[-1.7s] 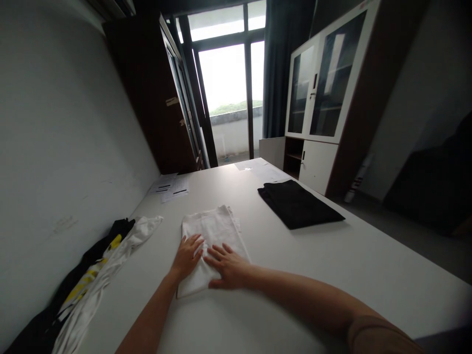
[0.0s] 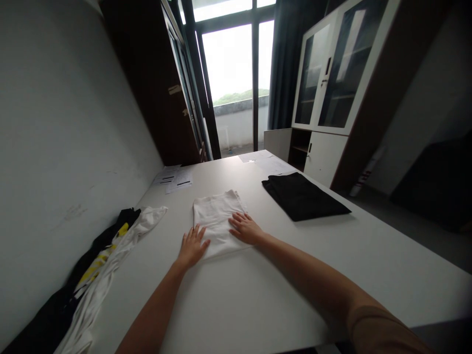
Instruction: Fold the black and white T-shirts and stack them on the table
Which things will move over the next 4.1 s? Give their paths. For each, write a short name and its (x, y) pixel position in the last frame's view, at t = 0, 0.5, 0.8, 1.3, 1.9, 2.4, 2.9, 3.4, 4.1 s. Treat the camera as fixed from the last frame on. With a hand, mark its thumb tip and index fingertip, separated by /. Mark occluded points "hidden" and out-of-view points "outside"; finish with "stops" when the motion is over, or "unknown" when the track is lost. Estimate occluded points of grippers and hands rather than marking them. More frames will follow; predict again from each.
folded white T-shirt: (219, 221) (219, 222) (220, 225) (220, 235) stops
left hand: (208, 240)/(206, 228) (206, 241)/(205, 229) (203, 235)/(203, 235) (201, 236)/(198, 245) stops
right hand: (230, 231)/(228, 220) (229, 233)/(228, 223) (226, 240)/(225, 230) (231, 232)/(233, 232) (236, 214)/(240, 212) (239, 212)/(239, 212) (237, 209)/(237, 211) (236, 212)/(236, 209) (234, 212)/(237, 207)

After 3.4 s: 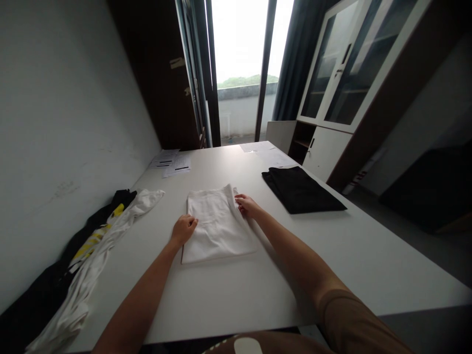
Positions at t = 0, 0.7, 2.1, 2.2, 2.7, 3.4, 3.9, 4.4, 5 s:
right hand: (235, 200)/(235, 198) (233, 200)/(236, 195) (227, 202)/(234, 206) (225, 203)/(233, 208) (231, 206)/(233, 207) (237, 202)/(237, 195) (236, 205)/(234, 205) (236, 205)/(236, 206) (236, 203)/(234, 201)

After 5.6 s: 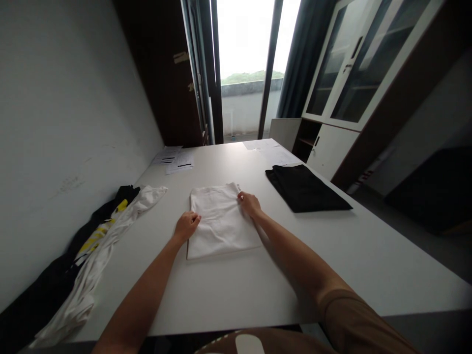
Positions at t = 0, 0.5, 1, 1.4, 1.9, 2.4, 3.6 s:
folded white T-shirt: (220, 218) (219, 218) (219, 218) (218, 219) (219, 222) (233, 215) (308, 190)
left hand: (200, 217)/(197, 224) (199, 218)/(199, 210) (200, 218)/(196, 208) (198, 219)/(196, 209) (198, 219)/(196, 210) (195, 214)/(193, 206) (197, 218)/(196, 209)
right hand: (242, 199)/(239, 198) (227, 207)/(227, 198) (232, 203)/(238, 194) (235, 202)/(237, 196) (235, 198)/(231, 189) (247, 184)/(242, 172) (324, 174)/(326, 176)

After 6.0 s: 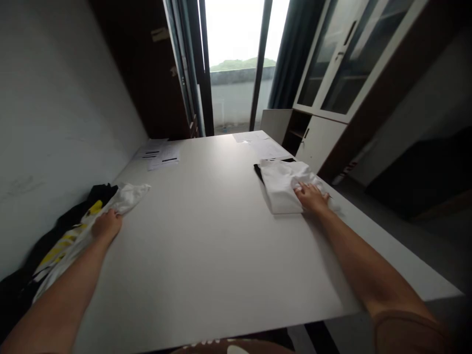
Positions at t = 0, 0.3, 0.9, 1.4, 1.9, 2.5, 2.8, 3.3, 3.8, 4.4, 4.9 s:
crumpled white T-shirt: (92, 234) (113, 234) (159, 233) (172, 226) (181, 225) (197, 246) (200, 251) (213, 268) (217, 269) (211, 273) (208, 267)
right hand: (296, 189)/(300, 183) (300, 190)/(305, 186) (276, 190)/(277, 184) (217, 197)/(214, 193) (215, 195)/(214, 190) (208, 198)/(206, 199) (213, 195)/(211, 199) (202, 207)/(205, 203) (200, 210)/(201, 212) (202, 199)/(204, 202) (214, 188)/(216, 193)

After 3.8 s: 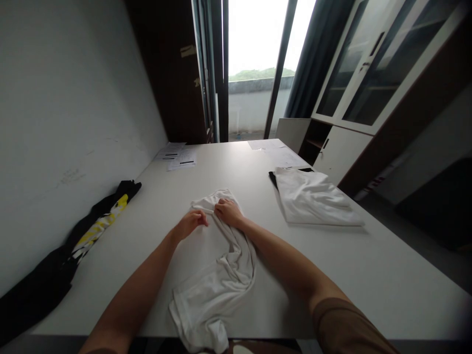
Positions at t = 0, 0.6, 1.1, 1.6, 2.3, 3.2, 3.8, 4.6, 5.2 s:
crumpled white T-shirt: (230, 268) (226, 270) (221, 265) (214, 253) (213, 245) (212, 232) (213, 232) (211, 212) (217, 224)
left hand: (203, 215)/(204, 222) (204, 209)/(204, 202) (202, 216)/(201, 217) (186, 208)/(187, 205) (205, 217)/(206, 216) (196, 214)/(198, 205) (208, 219)/(212, 217) (200, 218)/(207, 213) (220, 232)/(227, 232)
right hand: (215, 210)/(216, 213) (218, 199)/(220, 203) (230, 190)/(231, 195) unknown

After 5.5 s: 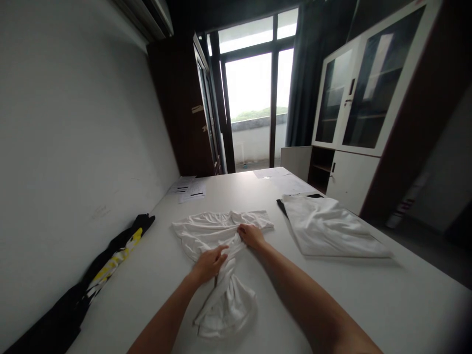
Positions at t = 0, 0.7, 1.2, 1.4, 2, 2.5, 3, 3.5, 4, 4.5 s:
crumpled white T-shirt: (225, 263) (226, 263) (224, 268) (227, 268) (224, 263) (222, 263) (229, 271) stops
left hand: (225, 254)/(229, 250) (238, 279)/(233, 274) (245, 326)/(234, 311) (256, 317)/(251, 311) (227, 287)/(229, 291) (237, 301)/(228, 290) (256, 327)/(269, 319) (243, 291)/(238, 291) (264, 343)/(255, 315) (271, 336)/(272, 333)
right hand: (240, 230)/(240, 231) (240, 231)/(240, 231) (240, 231)/(241, 231) (240, 231)/(241, 232) (240, 231)/(241, 232) (240, 231)/(241, 231) (240, 231)/(241, 231) (240, 231)/(241, 231) (240, 232)/(239, 228) (248, 225)/(248, 225)

